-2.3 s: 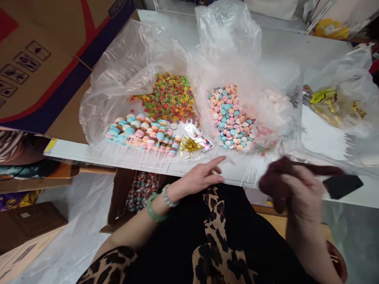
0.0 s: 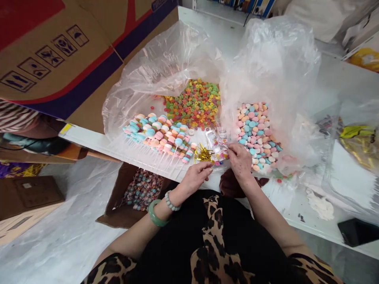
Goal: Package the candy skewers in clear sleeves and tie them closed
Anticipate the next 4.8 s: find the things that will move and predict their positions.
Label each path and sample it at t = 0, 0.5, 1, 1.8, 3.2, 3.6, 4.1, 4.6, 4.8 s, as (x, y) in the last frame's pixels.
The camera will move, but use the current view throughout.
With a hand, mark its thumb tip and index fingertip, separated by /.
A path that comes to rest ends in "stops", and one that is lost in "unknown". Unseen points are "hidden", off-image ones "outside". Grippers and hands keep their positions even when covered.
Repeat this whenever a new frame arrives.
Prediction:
clear printed candy sleeve: (219, 151) (180, 179) (170, 191) (179, 189) (208, 145) (210, 146) (209, 141) (207, 142) (198, 137)
pastel marshmallow skewer: (189, 153) (189, 153) (192, 153) (201, 155) (217, 136) (219, 135) (220, 135) (226, 132) (225, 147)
left hand: (214, 170)/(215, 166) (186, 177)/(185, 176) (172, 187)/(174, 182) (183, 188)/(184, 182) (214, 143)/(211, 145) (208, 137)/(209, 141) (220, 148)/(213, 151) (205, 139)/(206, 144) (195, 134)/(198, 138)
right hand: (230, 150)/(227, 149) (194, 170)/(191, 170) (193, 172)/(195, 174) (205, 171)/(207, 175) (225, 159)/(226, 163) (226, 157)/(226, 160) (227, 157)/(227, 161) (234, 155)/(234, 160) (239, 168)/(238, 172)

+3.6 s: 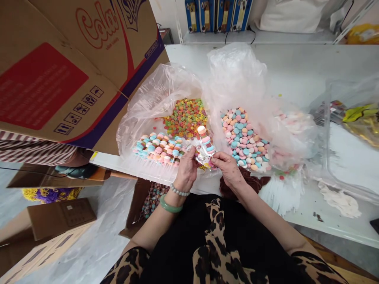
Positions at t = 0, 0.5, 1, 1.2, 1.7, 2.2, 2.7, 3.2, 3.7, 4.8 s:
clear printed candy sleeve: (198, 152) (195, 148) (197, 149) (189, 146) (185, 145) (181, 147) (180, 147) (185, 146) (196, 148) (202, 155)
pastel marshmallow skewer: (205, 141) (206, 141) (212, 138) (213, 151) (207, 158) (206, 159) (203, 162) (205, 160) stops
left hand: (194, 145)/(198, 148) (207, 153)/(202, 156) (195, 146)/(197, 151) (186, 144)/(189, 147) (182, 143)/(184, 144) (180, 143)/(180, 146) (185, 146)/(184, 148) (190, 147)/(192, 150) (204, 152)/(203, 156) (194, 147)/(193, 149)
right hand: (212, 159)/(213, 163) (211, 159)/(214, 163) (219, 157)/(220, 161) (226, 168)/(226, 172) (223, 174)/(221, 178) (222, 174)/(220, 178) (221, 175)/(221, 179) (218, 174)/(220, 178) (222, 171)/(222, 177) (219, 170)/(219, 174)

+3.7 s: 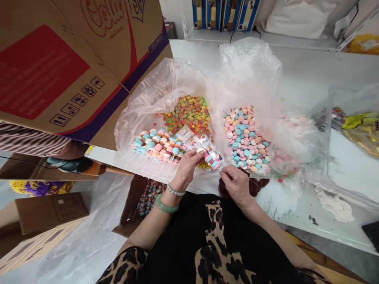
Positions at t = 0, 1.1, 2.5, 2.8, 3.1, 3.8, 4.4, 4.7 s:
clear printed candy sleeve: (198, 147) (203, 154) stops
left hand: (206, 151)/(205, 155) (196, 145)/(194, 148) (199, 148)/(197, 149) (206, 153)/(205, 153) (205, 151)/(202, 153) (203, 151)/(199, 153) (209, 155)/(205, 154) (204, 151)/(201, 153)
right hand: (223, 171)/(223, 178) (219, 170)/(219, 174) (220, 173)/(219, 179) (215, 173)/(216, 175) (214, 169)/(216, 172) (214, 168)/(217, 173) (215, 166)/(213, 171) (214, 167)/(210, 169)

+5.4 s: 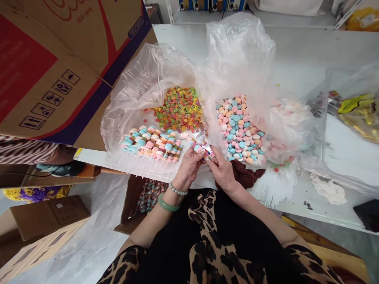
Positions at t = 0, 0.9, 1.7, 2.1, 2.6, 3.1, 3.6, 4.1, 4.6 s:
clear printed candy sleeve: (198, 148) (199, 157) (190, 156) (189, 154) (187, 146) (194, 146) (201, 147) (196, 147) (208, 176)
pastel marshmallow skewer: (199, 148) (199, 157) (190, 156) (189, 154) (188, 147) (194, 146) (201, 147) (196, 147) (208, 176)
gold twist tie: hidden hidden hidden hidden hidden (190, 159) (195, 157) (193, 158) (194, 174)
left hand: (207, 151)/(203, 147) (203, 157)/(206, 163) (202, 168)/(199, 171) (188, 169)/(187, 169) (178, 161)/(179, 169) (191, 157)/(189, 165) (199, 160)/(198, 165) (196, 158)/(193, 167) (192, 175)/(192, 180)
right hand: (209, 162)/(209, 148) (198, 162)/(203, 171) (204, 168)/(205, 168) (190, 156)/(190, 157) (201, 162)/(197, 165) (204, 153)/(205, 152) (202, 161)/(200, 163) (198, 162)/(197, 164) (194, 179)/(193, 178)

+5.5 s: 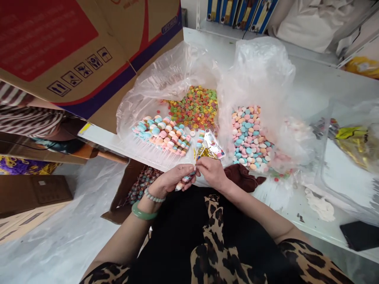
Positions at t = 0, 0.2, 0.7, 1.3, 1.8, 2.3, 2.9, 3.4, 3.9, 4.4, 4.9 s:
gold twist tie: (195, 170) (193, 180) hidden hidden hidden hidden hidden hidden hidden hidden hidden
clear printed candy sleeve: hidden hidden (216, 143) (206, 162) (174, 165) (180, 154) (196, 140) (195, 145) (196, 145) (192, 146) (185, 138)
pastel marshmallow skewer: (200, 141) (200, 141) (200, 141) (200, 141) (200, 141) (207, 141) (210, 129) (203, 129) (202, 130) (212, 130) (210, 150)
left hand: (196, 168)/(195, 181) (184, 190)/(178, 191) (175, 187)/(175, 185) (211, 157)/(211, 158) (178, 161)/(177, 158) (185, 151)/(183, 154) (209, 145)/(205, 151) (196, 139)/(196, 143) (205, 145)/(200, 151) (197, 140)/(194, 141) (184, 128)/(185, 134)
right hand: (196, 169)/(199, 172) (192, 174)/(193, 181) (222, 147)/(221, 144) (209, 157)/(212, 156) (195, 155)/(194, 156) (212, 153)/(212, 152) (214, 153)/(216, 155) (211, 152)/(211, 154) (207, 154)/(208, 156) (216, 153)/(217, 156) (224, 170)/(226, 174)

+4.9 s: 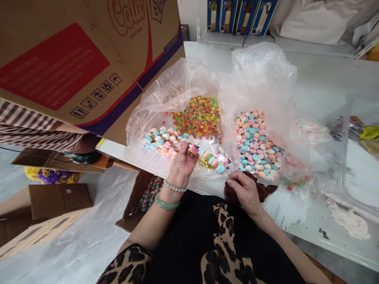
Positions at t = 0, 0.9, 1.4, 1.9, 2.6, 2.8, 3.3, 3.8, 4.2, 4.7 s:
clear printed candy sleeve: (188, 148) (189, 145) (192, 146) (192, 146) (192, 147) (194, 147) (195, 147) (192, 148) (193, 148) (196, 153)
pastel marshmallow skewer: (211, 160) (217, 158) (215, 160) (214, 158) (219, 157) (218, 158) (218, 158) (216, 159) (210, 161) (213, 162)
left hand: (187, 139)/(188, 144) (189, 143)/(188, 148) (190, 142)/(192, 148) (190, 142)/(192, 148) (190, 143)/(192, 149) (194, 144)/(195, 149) (194, 144)/(195, 149) (195, 147)/(196, 152) (192, 145)/(192, 148) (199, 151)/(198, 153)
right hand: (228, 180)/(230, 185) (231, 178)/(232, 181) (230, 179)/(231, 183) (230, 177)/(231, 182) (238, 177)/(238, 180) (235, 177)/(236, 181) (234, 178)/(234, 182) (234, 178)/(234, 183) (230, 180)/(230, 184) (233, 176)/(234, 179)

